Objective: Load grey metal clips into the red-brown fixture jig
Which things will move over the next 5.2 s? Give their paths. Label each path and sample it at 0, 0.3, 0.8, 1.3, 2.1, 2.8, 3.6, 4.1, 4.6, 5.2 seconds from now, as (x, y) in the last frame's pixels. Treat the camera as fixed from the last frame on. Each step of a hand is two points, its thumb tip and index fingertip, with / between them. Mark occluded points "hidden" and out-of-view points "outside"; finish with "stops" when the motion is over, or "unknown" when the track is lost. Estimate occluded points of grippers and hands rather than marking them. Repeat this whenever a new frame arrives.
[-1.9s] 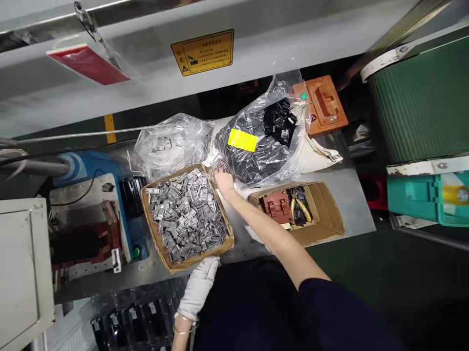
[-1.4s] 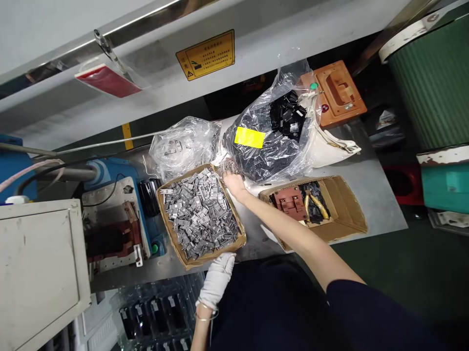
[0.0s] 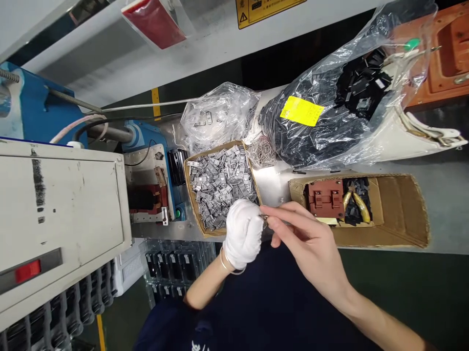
small metal spring: (264, 216) (262, 212) (264, 213) (258, 212) (254, 212) (243, 194) (320, 197) (358, 199) hidden hidden
left hand: (258, 219)/(264, 218) (264, 207)/(256, 241) (266, 218)/(261, 208) (256, 215)/(254, 219) (253, 214)/(249, 221) (235, 187)/(239, 201) unknown
right hand: (270, 218)/(260, 207) (274, 219)/(264, 210) (269, 212)/(276, 214) (257, 214)/(268, 220) (257, 212)/(257, 221) (247, 199)/(241, 197) (279, 189)/(276, 201) (361, 204)/(351, 198) (344, 196)/(335, 199) (334, 196)/(334, 197)

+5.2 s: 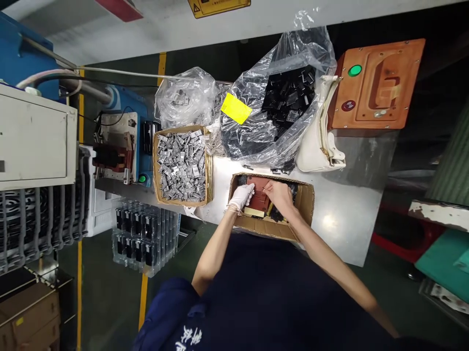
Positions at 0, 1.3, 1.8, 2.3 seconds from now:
left hand: (254, 183)/(253, 193) (241, 180)/(254, 181) (240, 182)/(253, 184) (244, 184)/(252, 182)

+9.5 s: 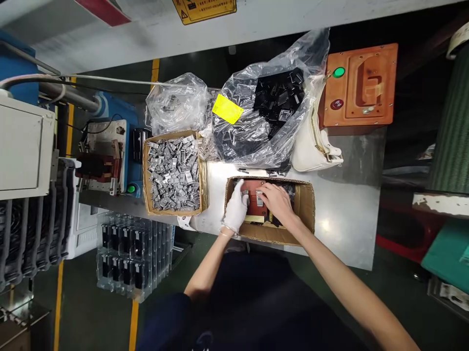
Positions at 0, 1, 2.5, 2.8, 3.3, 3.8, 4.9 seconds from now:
grey metal clip: (260, 198) (260, 198) (259, 197) (264, 209) outside (152, 350) hidden
grey metal clip: hidden (246, 198) hidden (246, 202) outside outside hidden
left hand: (244, 197)/(242, 183) (244, 194)/(246, 189) (255, 198)/(251, 193) (241, 196)/(246, 195) (162, 306)/(164, 297) (118, 350)/(129, 338) (156, 176)/(158, 171)
right hand: (260, 193)/(256, 192) (260, 194)/(256, 193) (252, 192)/(256, 192) (265, 204)/(264, 199) outside/(218, 350) outside/(154, 312) (179, 222)/(178, 223)

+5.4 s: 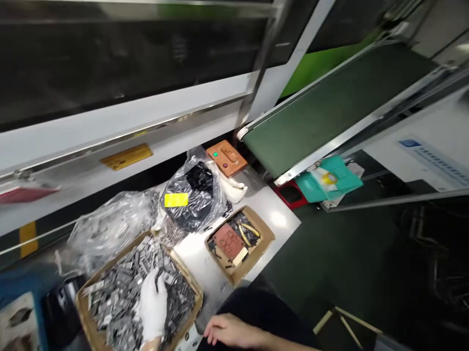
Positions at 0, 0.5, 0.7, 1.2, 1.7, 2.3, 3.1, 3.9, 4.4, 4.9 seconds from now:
left hand: (158, 279)/(158, 272) (253, 272)/(253, 263) (253, 271)/(250, 264) (178, 293)/(176, 283) (173, 237)/(165, 237) stops
right hand: (208, 339)/(204, 345) (264, 326)/(263, 327) (288, 315)/(281, 323) (245, 265)/(242, 266) (237, 261)/(235, 267) (235, 267)/(233, 273) (235, 263)/(233, 270) (218, 261)/(208, 261) (245, 256)/(244, 261) (235, 239)/(235, 239)

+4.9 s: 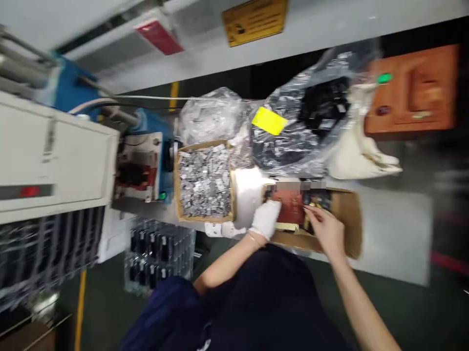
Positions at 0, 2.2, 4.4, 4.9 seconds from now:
right hand: (307, 210)/(303, 210) (299, 206)/(299, 207) (328, 231)/(313, 227) (294, 212)/(285, 204)

